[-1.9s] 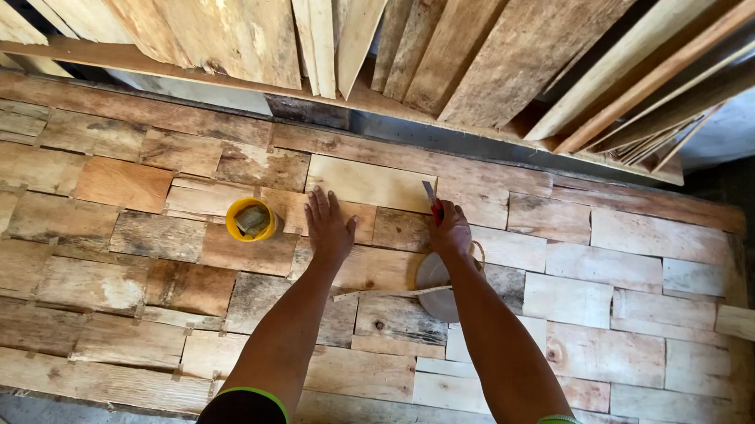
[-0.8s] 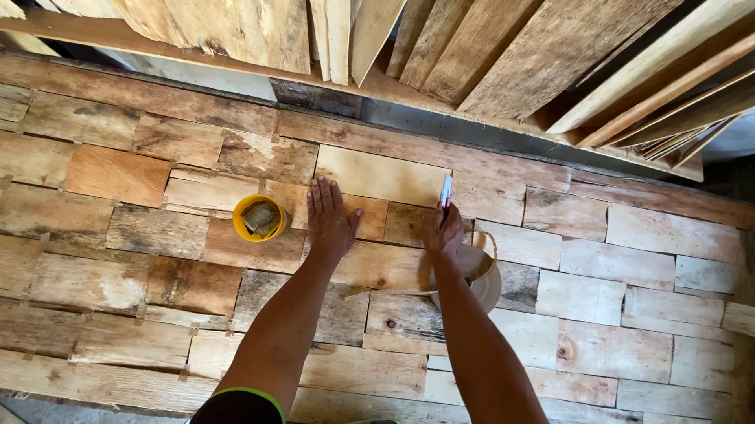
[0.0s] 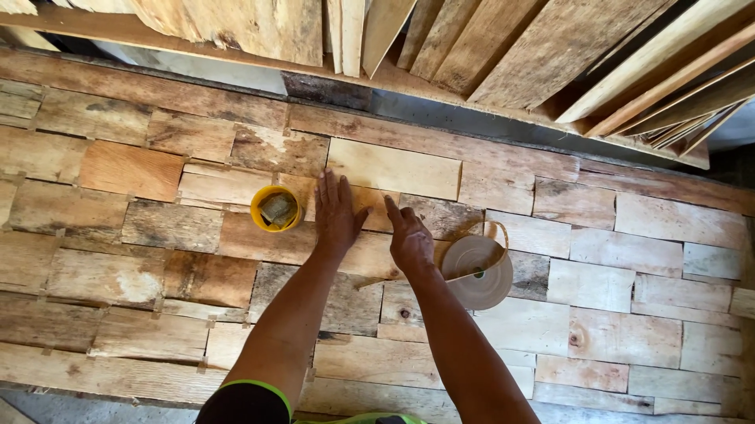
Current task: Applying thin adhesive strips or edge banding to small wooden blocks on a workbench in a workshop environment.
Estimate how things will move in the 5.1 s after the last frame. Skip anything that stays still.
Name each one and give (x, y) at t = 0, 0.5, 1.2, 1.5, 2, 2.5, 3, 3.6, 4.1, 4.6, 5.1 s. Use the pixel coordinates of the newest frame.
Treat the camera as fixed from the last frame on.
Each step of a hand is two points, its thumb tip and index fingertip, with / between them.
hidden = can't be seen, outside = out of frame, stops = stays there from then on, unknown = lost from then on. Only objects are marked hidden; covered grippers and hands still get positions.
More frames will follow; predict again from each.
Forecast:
red utility knife: hidden hidden (455, 204) (454, 209) (451, 210) (450, 212) (448, 209) (392, 175) (390, 150) stops
right hand: (403, 234)/(390, 197) (388, 227)/(374, 191) (430, 232)/(433, 194) (435, 233)/(439, 194) (473, 261)/(478, 224) (450, 249)/(457, 208) (432, 239)/(439, 197) (403, 194)/(401, 172) (413, 160)/(398, 146) stops

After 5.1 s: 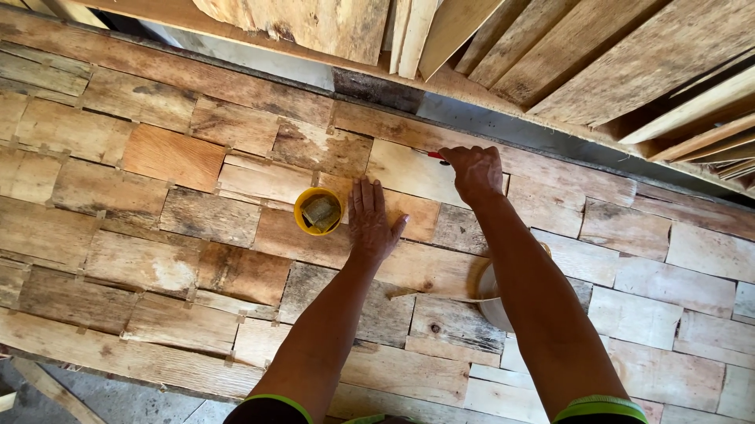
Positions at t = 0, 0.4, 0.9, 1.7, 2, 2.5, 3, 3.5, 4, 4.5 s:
red utility knife: (434, 155) (433, 155) (431, 164) (435, 166) (452, 176) (449, 179) (485, 158) stops
left hand: (408, 214)/(374, 179) (407, 214)/(373, 179) (407, 213)/(376, 178) (407, 211)/(380, 176) (411, 202)/(384, 177) (417, 181)/(390, 136) (420, 181)/(397, 137) (419, 180)/(397, 124) (417, 185)/(413, 130) (415, 182)/(415, 144)
right hand: (466, 168)/(441, 152) (465, 170)/(441, 150) (453, 182)/(438, 161) (452, 203)/(442, 162) (449, 203)/(441, 176) (449, 209)/(439, 179) (480, 187)/(474, 153) (479, 182)/(476, 153) (477, 187)/(474, 152) (475, 187)/(473, 151)

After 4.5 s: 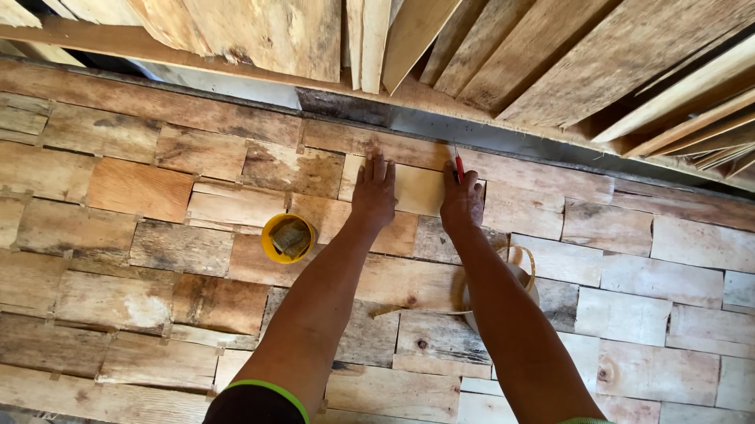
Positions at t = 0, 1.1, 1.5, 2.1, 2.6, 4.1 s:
red utility knife: (459, 167) (489, 176) (527, 323) (526, 361) (521, 371) (456, 337)
left hand: (393, 196)/(389, 157) (403, 246)/(390, 207) (389, 248)/(410, 227) (458, 285)/(454, 282) (453, 300)/(454, 300) (435, 375)/(441, 382)
right hand: (454, 196)/(448, 161) (490, 206)/(503, 169) (517, 338)/(534, 315) (520, 374)/(527, 356) (519, 383)/(524, 362) (461, 352)/(458, 330)

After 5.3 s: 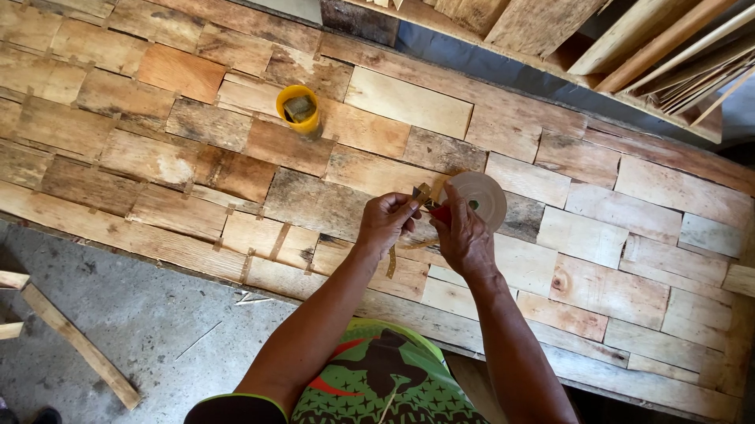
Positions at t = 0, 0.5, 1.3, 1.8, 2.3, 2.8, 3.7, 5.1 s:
red utility knife: (435, 210) (442, 210) (534, 201) (488, 189) (470, 181) (214, 165) (187, 130) (388, 226)
roll of brown paper tape: (474, 204) (474, 204) (474, 204) (465, 207) (451, 203) (217, 193) (176, 147) (177, 165)
strip of perforated brown tape: (399, 233) (413, 213) (398, 249) (295, 228) (278, 285) (255, 263) (220, 288) (276, 258)
left hand: (414, 203)/(416, 204) (413, 210)/(416, 215) (405, 219)/(394, 198) (317, 224)/(294, 218) (261, 253)/(276, 263) (221, 237)/(267, 236) (181, 248)/(207, 248) (231, 224)/(276, 214)
right hand: (433, 220)/(447, 182) (439, 220)/(454, 189) (516, 208)/(539, 193) (465, 209)/(496, 188) (456, 205)/(484, 183) (241, 187)/(250, 153) (205, 155)/(224, 130) (389, 236)/(399, 210)

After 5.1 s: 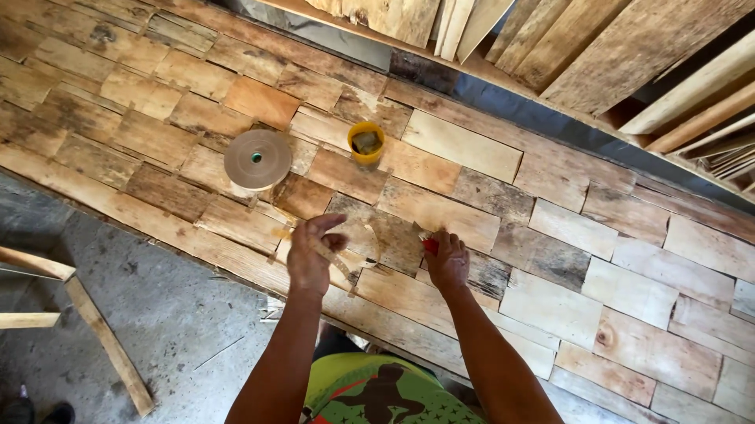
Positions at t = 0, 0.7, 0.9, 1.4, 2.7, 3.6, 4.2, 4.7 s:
red utility knife: (429, 243) (402, 249) stops
strip of perforated brown tape: (328, 254) (354, 185) (367, 165) (364, 150) (367, 151) (372, 116) (359, 145) (376, 173)
left hand: (296, 217)/(334, 215) (353, 173)/(385, 176) (365, 177)/(375, 186) (365, 160)/(366, 166) (381, 162)/(361, 158) (370, 159)/(366, 159) (374, 158)/(367, 154) (375, 161)/(365, 162)
right hand: (425, 254)/(437, 231) (366, 212)/(361, 219) (373, 197)/(368, 202) (371, 192)/(365, 193) (374, 169)/(385, 165) (347, 96)/(356, 85) (377, 165)/(387, 158) (369, 166)/(378, 158)

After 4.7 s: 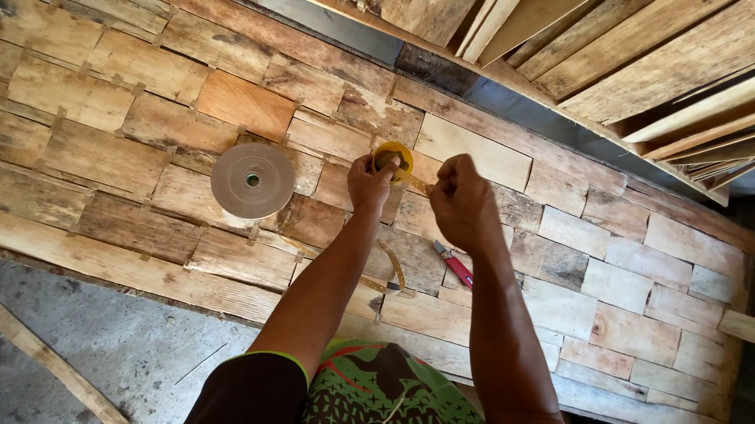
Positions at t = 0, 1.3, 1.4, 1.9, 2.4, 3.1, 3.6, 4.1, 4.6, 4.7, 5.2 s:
strip of perforated brown tape: (413, 180) (407, 182) (414, 179) (387, 135) (408, 169) (386, 164) (376, 165) (321, 146) (385, 145) (401, 148) (378, 150)
left hand: (396, 157)/(376, 156) (395, 156)/(376, 156) (394, 156)/(375, 156) (366, 152)/(395, 160) (390, 153)/(384, 168) (380, 154)/(369, 163) (370, 157)/(365, 163) (297, 127)/(295, 133) (378, 137)/(376, 139) (385, 135)/(380, 134) (371, 146)/(369, 155)
right hand: (431, 187)/(443, 179) (420, 187)/(434, 178) (432, 184)/(445, 177) (435, 159)/(443, 147) (440, 174)/(439, 156) (389, 192)/(394, 159) (389, 185)/(386, 159) (388, 187)/(393, 155) (405, 178)/(432, 120) (439, 165)/(462, 119) (377, 194)/(391, 143)

